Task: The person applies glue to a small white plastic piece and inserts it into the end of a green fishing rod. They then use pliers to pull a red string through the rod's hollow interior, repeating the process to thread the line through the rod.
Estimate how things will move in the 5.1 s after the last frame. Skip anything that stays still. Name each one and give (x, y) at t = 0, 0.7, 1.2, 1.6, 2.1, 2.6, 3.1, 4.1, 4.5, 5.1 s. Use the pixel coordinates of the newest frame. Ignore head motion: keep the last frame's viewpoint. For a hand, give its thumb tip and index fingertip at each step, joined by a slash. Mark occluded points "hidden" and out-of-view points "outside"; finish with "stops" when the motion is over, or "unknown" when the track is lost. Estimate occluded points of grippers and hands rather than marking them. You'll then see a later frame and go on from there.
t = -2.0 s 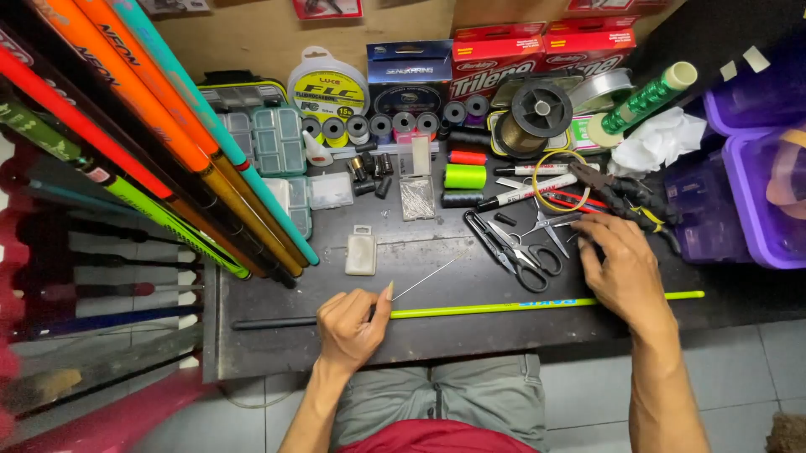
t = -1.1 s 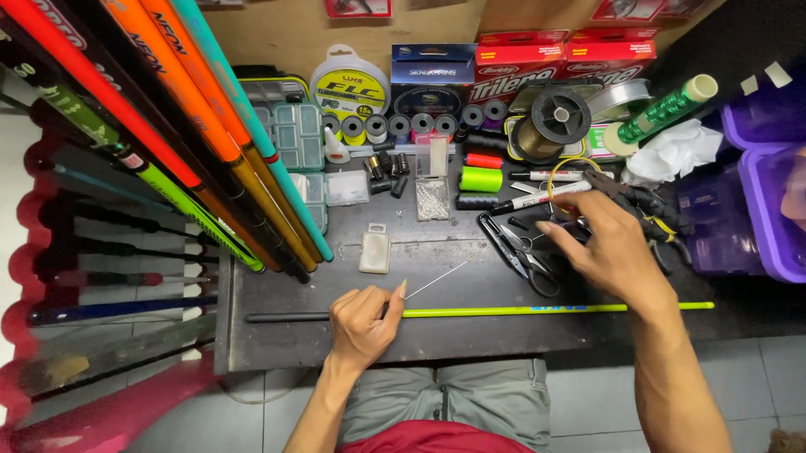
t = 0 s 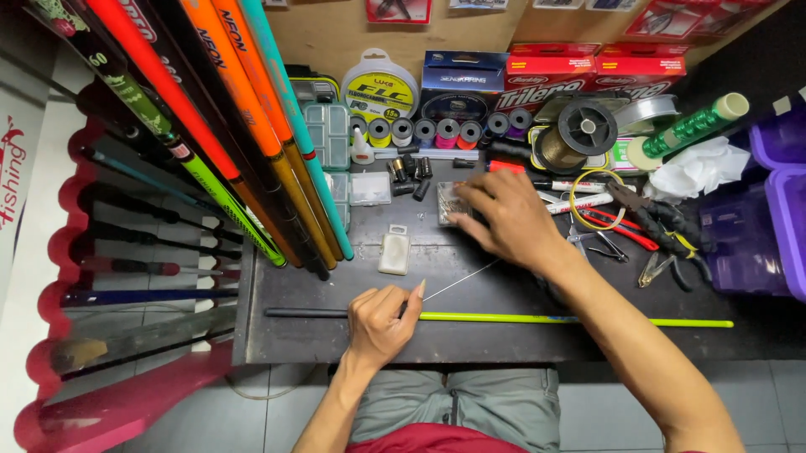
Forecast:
small white glue bottle: (361, 150) (361, 150) (361, 150) (361, 150) (361, 150) (360, 144) (439, 173) (484, 188) (486, 189) (514, 186)
tiny white glue bottle cap: (356, 132) (356, 132) (356, 132) (356, 132) (356, 132) (356, 129) (453, 147) (506, 162) (509, 162) (533, 150)
small translucent white plastic box: (370, 187) (370, 187) (370, 187) (370, 187) (370, 187) (370, 187) (370, 187) (361, 184) (361, 180) (458, 190)
small clear box with orange and yellow pieces: (458, 199) (458, 192) (460, 180) stops
left hand: (422, 289)/(408, 311) (424, 289)/(410, 310) (425, 290)/(411, 311) (424, 289)/(413, 310) (424, 289)/(410, 310) (420, 288)/(407, 308) (421, 264)/(411, 260) (385, 194)/(385, 176) (381, 199)/(390, 166) (476, 193)/(463, 154)
right hand: (454, 219)/(456, 194) (453, 230)/(452, 207) (456, 219)/(456, 196) (452, 221)/(458, 193) (408, 189)/(411, 158) (355, 154)/(358, 143) (434, 172)/(432, 165) (480, 183)/(475, 172) (486, 181)/(482, 171) (508, 172)/(498, 172)

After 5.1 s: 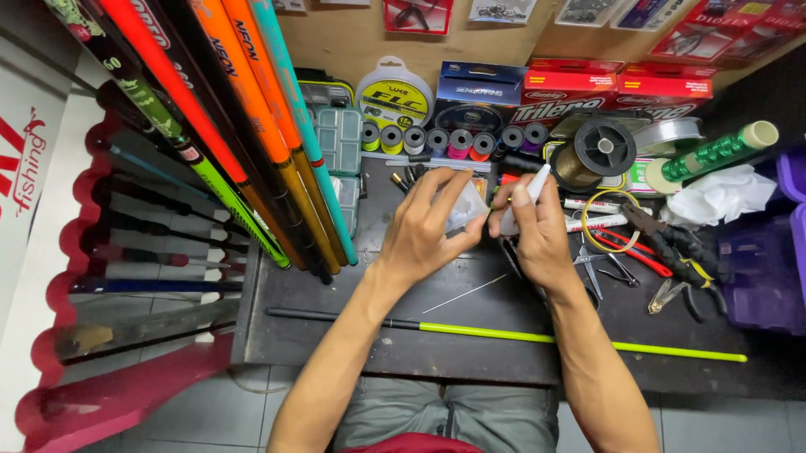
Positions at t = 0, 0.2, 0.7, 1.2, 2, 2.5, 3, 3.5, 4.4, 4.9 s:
small white glue bottle: (524, 204) (520, 205) (524, 200) (528, 198) (557, 193) (546, 203) (552, 217) stops
tiny white glue bottle cap: (545, 170) (538, 175) (543, 173) (557, 168) (596, 162) (575, 179) (584, 195) stops
small translucent white plastic box: (465, 208) (467, 213) (458, 204) (449, 206) (479, 241) (475, 242) (427, 211) (414, 200) (390, 195) (391, 198)
left hand: (484, 212)/(472, 171) (488, 218)/(482, 179) (460, 210)/(468, 174) (453, 210)/(454, 179) (480, 245)/(482, 226) (473, 266)/(471, 224) (441, 224)/(409, 202) (429, 214)/(394, 195) (407, 205)/(370, 183) (409, 207)/(372, 186)
right hand: (518, 191)/(508, 189) (488, 211)/(503, 205) (485, 210)/(508, 203) (523, 187)/(517, 184) (570, 176)/(549, 169) (531, 203)/(531, 179) (537, 214)/(533, 198) (532, 215)/(526, 201) stops

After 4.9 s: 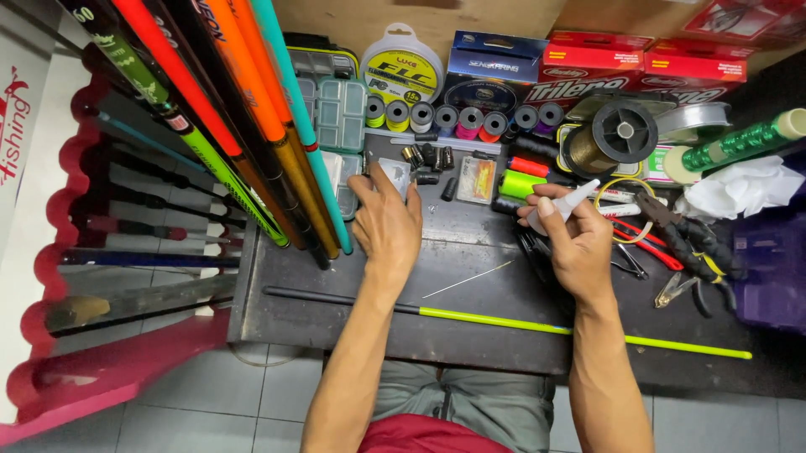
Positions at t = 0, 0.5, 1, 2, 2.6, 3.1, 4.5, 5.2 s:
small white glue bottle: (560, 208) (519, 224) (508, 233) (433, 208) (428, 205) (427, 204) (465, 250) (457, 267)
tiny white glue bottle cap: (594, 184) (543, 212) (500, 217) (583, 384) (576, 353) (576, 351) (475, 288) (427, 241)
left hand: (413, 190)/(375, 166) (502, 237)/(488, 203) (497, 220)/(509, 209) (575, 380)/(588, 368) (571, 356)/(582, 339) (571, 354)/(582, 337) (484, 297)/(486, 275) (430, 247)/(433, 227)
right hand: (543, 202)/(537, 187) (500, 227)/(495, 212) (494, 249)/(497, 254) (421, 218)/(423, 201) (414, 214)/(423, 201) (410, 214)/(426, 207) (468, 272)/(464, 244) (459, 273)/(453, 259)

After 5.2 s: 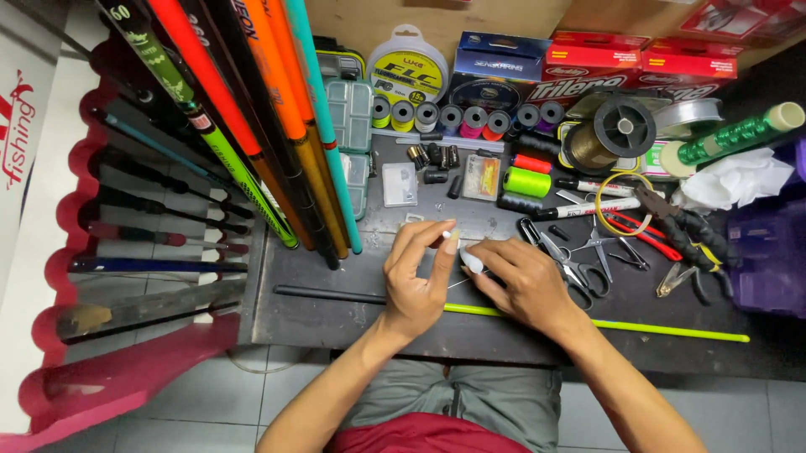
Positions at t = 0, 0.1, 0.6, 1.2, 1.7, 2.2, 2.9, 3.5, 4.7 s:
small white glue bottle: (471, 260) (472, 260) (472, 262) (480, 271) (492, 282) (501, 292) (479, 249) (386, 134) (383, 132)
tiny white glue bottle cap: (446, 234) (447, 236) (450, 239) (469, 253) (482, 257) (492, 265) (499, 230) (392, 115) (382, 115)
left hand: (449, 240)/(452, 221) (451, 241)/(454, 223) (454, 244)/(456, 226) (474, 257)/(478, 245) (488, 263)/(494, 256) (507, 271)/(509, 269) (460, 266)/(448, 228) (362, 304)/(381, 312) (366, 302)/(381, 315)
right hand: (474, 267)/(467, 254) (474, 266)/(469, 251) (475, 269)/(469, 254) (476, 280)/(480, 279) (487, 289)/(485, 285) (494, 295)/(490, 289) (470, 256)/(471, 248) (385, 138)/(389, 134) (391, 159)/(375, 154)

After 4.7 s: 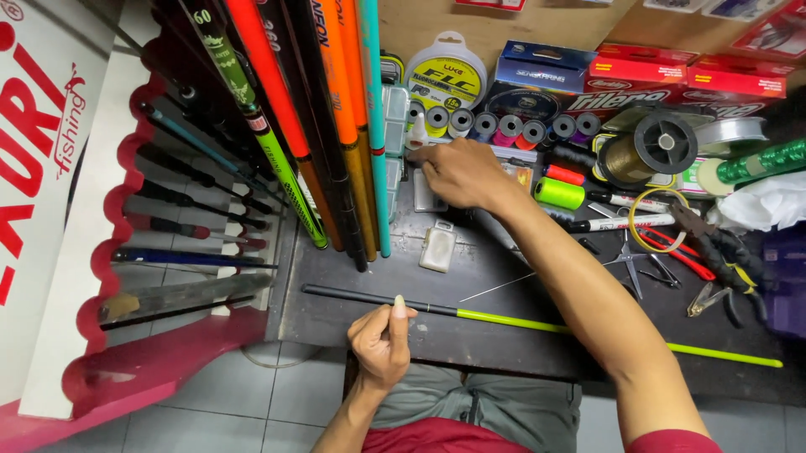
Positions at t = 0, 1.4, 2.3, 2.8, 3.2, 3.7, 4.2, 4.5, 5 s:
green fishing rod with black handle: (529, 323) (529, 323) (538, 330) (546, 369) (525, 343) (534, 325) (523, 336) (460, 323) (347, 299)
left hand: (400, 306)/(413, 319) (454, 320)/(445, 327) (488, 327)/(484, 323) (443, 395)/(445, 382) (419, 409)/(428, 400) (420, 386)/(416, 376) (448, 347)/(456, 339) (370, 304)/(399, 291) (299, 283)/(297, 252)
right hand: (428, 163)/(410, 157) (579, 229)/(563, 220) (711, 355)/(694, 349) (743, 377)/(678, 347) (613, 324)/(584, 322) (712, 290)/(666, 286) outside/(757, 364) outside/(670, 437) outside/(464, 438)

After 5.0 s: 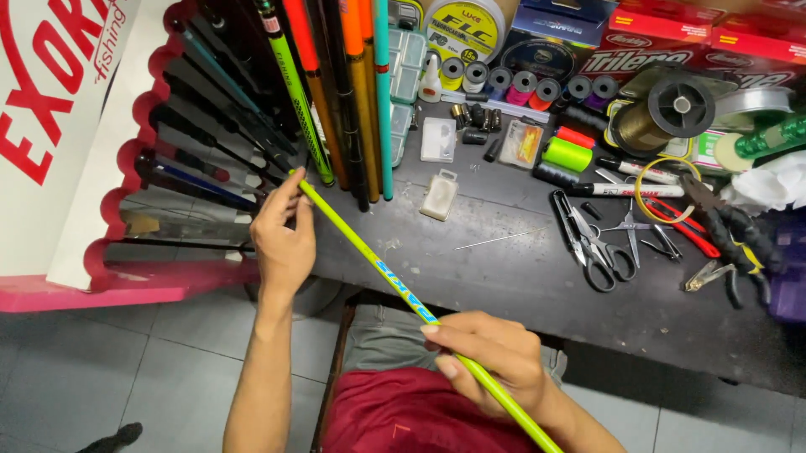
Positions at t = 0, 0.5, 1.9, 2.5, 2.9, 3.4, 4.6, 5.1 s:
green fishing rod with black handle: (346, 230) (299, 204) (288, 170) (284, 172) (285, 172) (287, 175) (297, 215) (298, 217)
left hand: (301, 201)/(301, 170) (260, 155)/(251, 140) (258, 137)/(255, 128) (257, 140)/(256, 132) (259, 141)/(260, 133) (261, 149)/(260, 141) (386, 370)/(404, 356) (407, 366)/(406, 354)
right hand: (446, 357)/(432, 332) (396, 318)/(359, 303) (398, 277)/(361, 265) (397, 352)/(392, 304) (405, 349)/(412, 331) (373, 324)/(383, 302) (387, 328)/(388, 304) (365, 321)/(379, 304)

